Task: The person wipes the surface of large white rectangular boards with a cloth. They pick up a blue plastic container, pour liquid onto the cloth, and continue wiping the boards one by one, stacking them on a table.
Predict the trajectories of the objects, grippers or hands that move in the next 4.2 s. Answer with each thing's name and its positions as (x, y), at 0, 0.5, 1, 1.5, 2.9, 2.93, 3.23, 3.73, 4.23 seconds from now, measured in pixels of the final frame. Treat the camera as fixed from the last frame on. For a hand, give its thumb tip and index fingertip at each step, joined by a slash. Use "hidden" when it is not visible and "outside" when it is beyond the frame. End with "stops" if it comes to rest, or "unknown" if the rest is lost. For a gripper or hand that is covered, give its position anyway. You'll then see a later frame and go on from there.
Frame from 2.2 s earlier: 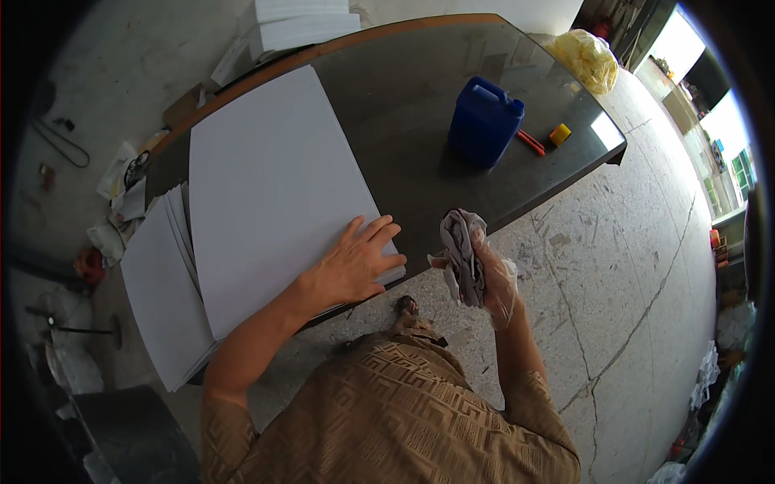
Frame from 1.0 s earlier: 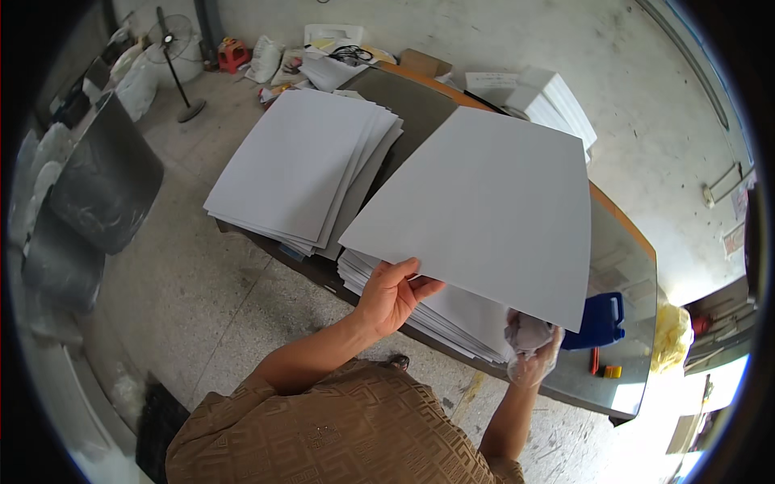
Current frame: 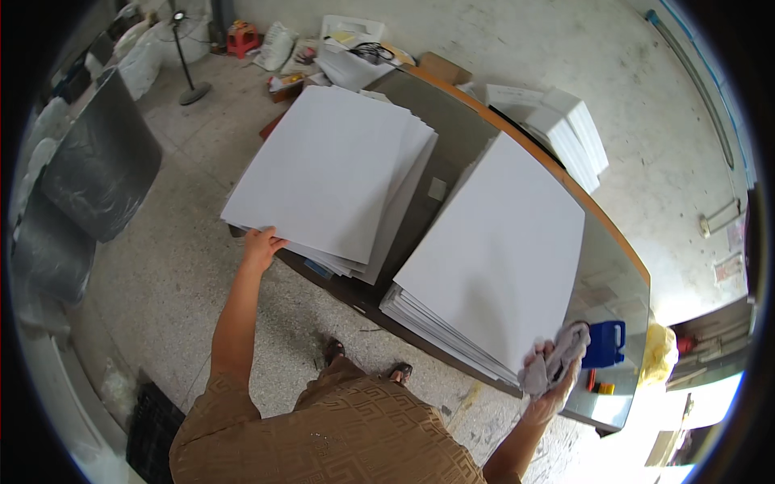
grey wiping cloth: (555, 358) (556, 333) (453, 272) (447, 254) (533, 151) (529, 150) (512, 266) (537, 209) (529, 305)
left hand: (269, 224)/(274, 224) (397, 292)/(391, 259) (426, 336)/(434, 321) (437, 346)/(435, 331) (415, 348)/(411, 345) (415, 349)/(411, 346) (423, 349)/(414, 335) (421, 354)/(408, 341) (416, 355)/(406, 333)
right hand: (586, 352)/(559, 337) (583, 326)/(560, 315) (457, 290)/(465, 260) (453, 269)/(450, 237) (527, 158)/(533, 149) (526, 156)/(533, 147) (511, 285)/(517, 257) (539, 223)/(546, 205) (529, 321)/(539, 295)

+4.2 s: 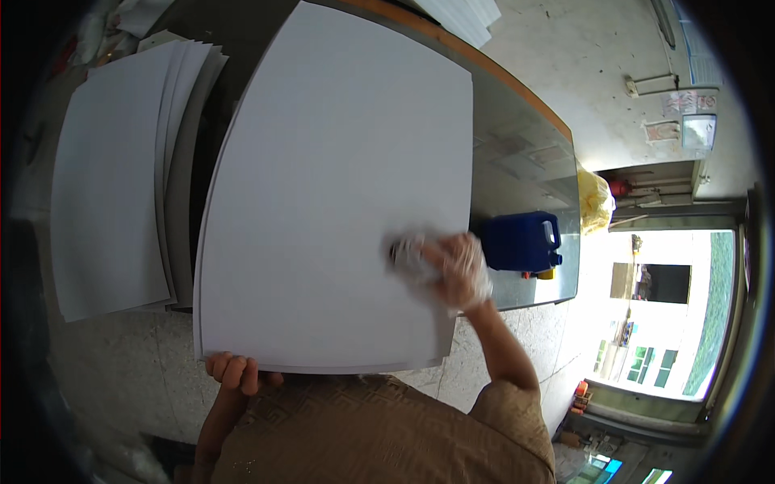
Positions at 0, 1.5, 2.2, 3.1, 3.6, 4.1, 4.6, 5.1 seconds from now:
grey wiping cloth: (409, 254) (474, 342) (488, 322) (448, 345) (354, 337) (228, 327) (290, 63) (307, 48)
large white board: (339, 188) (339, 188) (348, 194) (103, 176) (115, 178) stops
left hand: (276, 383)/(252, 364) (224, 368)/(216, 346) (236, 338)/(249, 319) (87, 289)/(86, 276) (150, 333)/(142, 331) (277, 353)/(271, 348) (278, 356)/(274, 361) (275, 357)/(266, 361)
right hand: (417, 273)/(420, 240) (479, 339)/(483, 322) (520, 311)/(497, 281) (476, 336)/(460, 300) (350, 348)/(357, 305) (241, 342)/(222, 313) (293, 75)/(299, 50) (302, 63)/(315, 47)

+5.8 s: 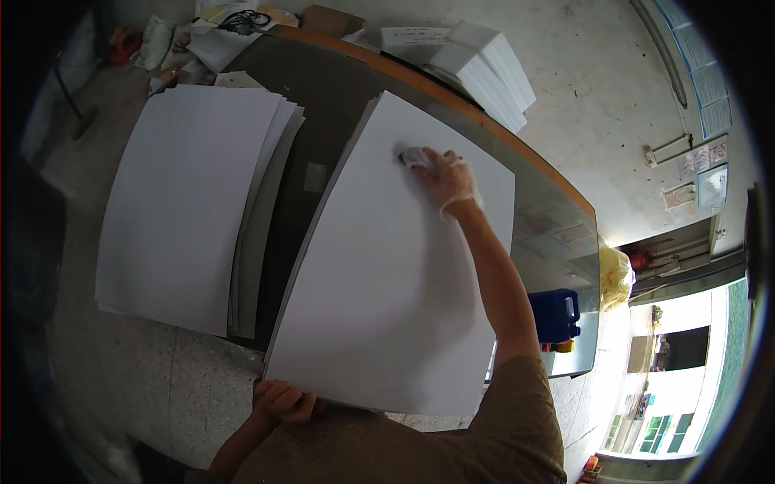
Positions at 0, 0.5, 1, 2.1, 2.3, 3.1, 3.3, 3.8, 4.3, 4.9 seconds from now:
grey wiping cloth: (414, 157) (417, 290) (442, 229) (485, 215) (499, 151) (498, 401) (490, 391) (486, 384) (507, 396) (481, 398)
large white board: (390, 254) (390, 254) (390, 254) (390, 254) (390, 254) (390, 254) (390, 254) (395, 258) (320, 224) (191, 194)
left hand: (322, 402)/(312, 401) (323, 399)/(312, 394) (322, 403)/(308, 395) (315, 403)/(296, 393) (309, 396)/(296, 393) (286, 393)/(278, 369) (272, 385)/(267, 363) (264, 372)/(266, 346) (222, 351)/(218, 320) (132, 288)/(136, 285)
right hand: (421, 172)/(430, 151) (417, 309)/(425, 278) (445, 244)/(452, 217) (486, 229)/(495, 208) (491, 155)/(501, 143) (505, 401)/(507, 383) (513, 383)/(500, 372) (502, 376)/(492, 360) (529, 385)/(523, 363) (497, 394)/(491, 369)

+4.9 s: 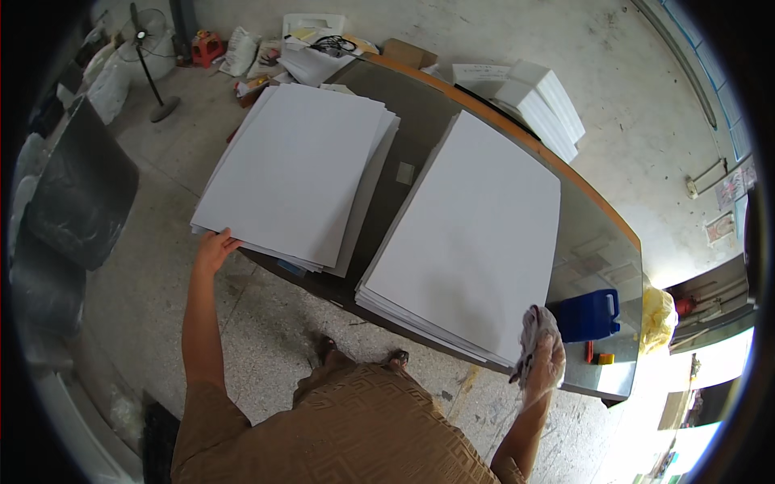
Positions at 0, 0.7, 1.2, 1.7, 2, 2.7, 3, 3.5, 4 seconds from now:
grey wiping cloth: (534, 340) (383, 280) (442, 165) (468, 123) (431, 324) (502, 141) (470, 334) (525, 165) (500, 332)
left hand: (228, 227)/(231, 227) (395, 326)/(396, 315) (401, 330)/(398, 324) (395, 332)/(390, 332) (398, 330)/(388, 325) (391, 336)/(381, 331) (392, 331)/(383, 322) (387, 334)/(378, 325) (381, 328)/(371, 316)
right hand: (548, 332)/(542, 315) (392, 295)/(393, 261) (445, 174)/(450, 157) (467, 130)/(475, 123) (438, 342)/(436, 311) (499, 147)/(507, 138) (474, 346)/(480, 314) (521, 175)/(529, 163) (499, 339)/(507, 313)

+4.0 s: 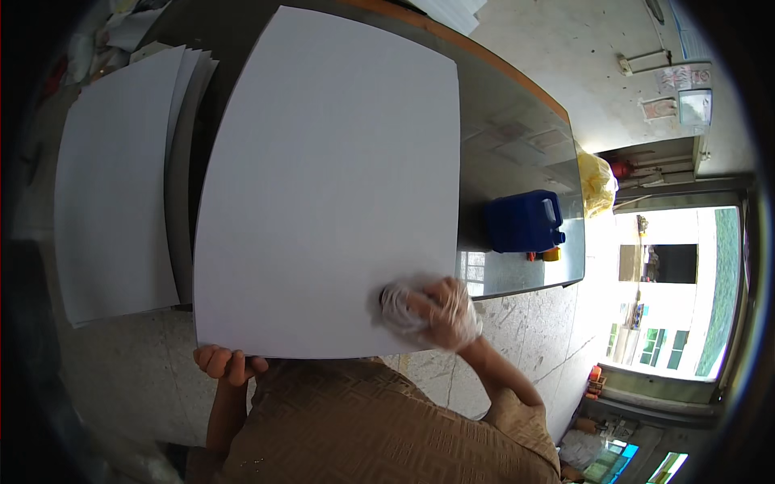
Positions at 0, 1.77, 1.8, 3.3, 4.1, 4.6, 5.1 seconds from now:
grey wiping cloth: (402, 309) (455, 335) (455, 331) (441, 341) (358, 316) (226, 313) (283, 33)
large white board: (333, 184) (328, 193) (328, 190) (117, 191) stops
left hand: (255, 361)/(237, 353) (211, 341)/(197, 319) (205, 338)/(195, 318) (101, 286)/(106, 279) (179, 349)/(174, 344) (282, 339)/(271, 331) (279, 345)/(275, 348)
right hand: (405, 313)/(405, 285) (462, 324)/(456, 306) (462, 323)/(456, 305) (454, 338)/(451, 303) (357, 326)/(361, 287) (244, 322)/(222, 294) (279, 44)/(294, 24)

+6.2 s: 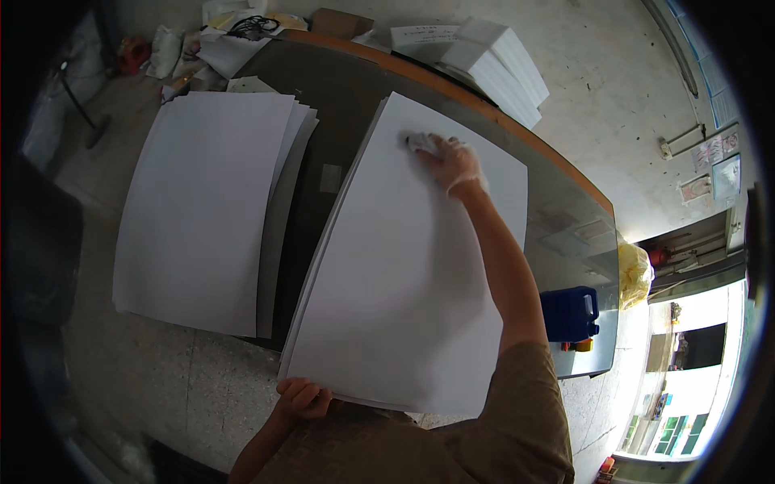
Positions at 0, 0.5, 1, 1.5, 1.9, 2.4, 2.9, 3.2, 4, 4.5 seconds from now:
grey wiping cloth: (421, 144) (430, 314) (462, 180) (470, 308) (477, 331) (510, 154) (506, 401) (509, 390) (521, 382) (506, 392)
large white board: (408, 254) (408, 254) (408, 254) (408, 254) (408, 254) (408, 254) (408, 254) (408, 254) (373, 242) (183, 192)
left hand: (338, 398)/(327, 397) (338, 402)/(324, 391) (331, 408)/(315, 397) (331, 407)/(315, 393) (328, 408)/(314, 395) (324, 402)/(311, 398) (293, 390)/(289, 374) (287, 380)/(282, 356) (322, 374)/(324, 349) (141, 310)/(143, 298)
right hand: (424, 158)/(433, 139) (428, 331)/(434, 294) (462, 196)/(471, 173) (466, 325)/(477, 291) (476, 344)/(485, 316) (503, 158)/(515, 150) (499, 399)/(506, 385) (520, 383)/(515, 369) (541, 377)/(535, 351) (521, 388)/(518, 363)

